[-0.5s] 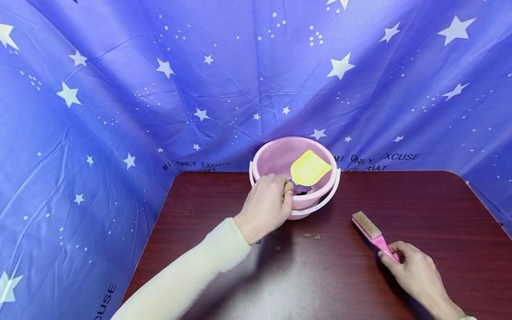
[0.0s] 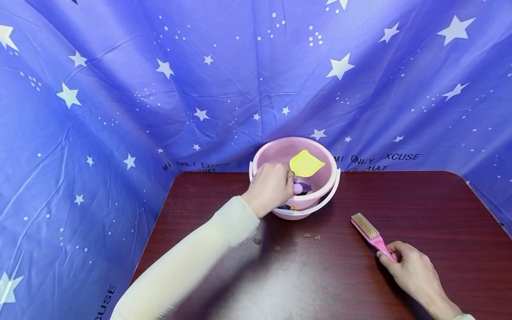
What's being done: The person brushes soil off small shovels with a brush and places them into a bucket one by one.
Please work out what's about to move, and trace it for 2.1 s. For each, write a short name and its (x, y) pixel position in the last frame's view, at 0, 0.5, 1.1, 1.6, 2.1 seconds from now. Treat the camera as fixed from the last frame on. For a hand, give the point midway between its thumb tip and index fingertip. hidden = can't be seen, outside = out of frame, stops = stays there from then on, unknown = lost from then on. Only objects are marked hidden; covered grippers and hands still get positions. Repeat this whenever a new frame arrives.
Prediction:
small yellow shovel with wooden handle: (304, 165) (305, 168) (305, 177) (305, 184) (305, 183)

